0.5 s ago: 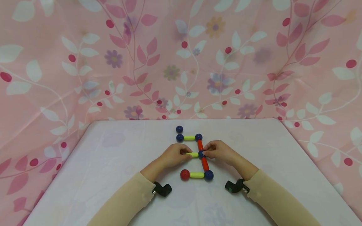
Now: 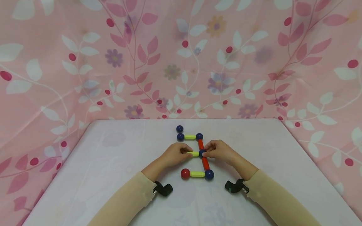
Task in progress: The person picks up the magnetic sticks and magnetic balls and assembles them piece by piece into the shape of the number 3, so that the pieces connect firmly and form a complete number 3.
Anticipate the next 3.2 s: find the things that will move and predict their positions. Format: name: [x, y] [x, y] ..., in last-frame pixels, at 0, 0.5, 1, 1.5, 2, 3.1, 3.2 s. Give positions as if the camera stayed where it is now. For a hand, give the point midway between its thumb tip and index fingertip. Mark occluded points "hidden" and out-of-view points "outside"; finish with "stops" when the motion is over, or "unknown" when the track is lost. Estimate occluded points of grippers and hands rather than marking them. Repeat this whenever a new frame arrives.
left hand: [192, 155] [191, 153] [184, 140] [180, 129] [180, 126] [177, 126] [177, 126]

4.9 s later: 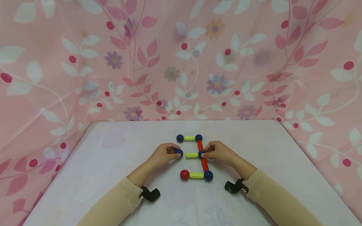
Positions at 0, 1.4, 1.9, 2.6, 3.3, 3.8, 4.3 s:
left hand: [179, 153] [181, 155] [181, 154] [180, 151] [178, 154] [182, 165] [182, 171]
right hand: [202, 155] [202, 155] [202, 155] [201, 151] [204, 153] [206, 163] [205, 168]

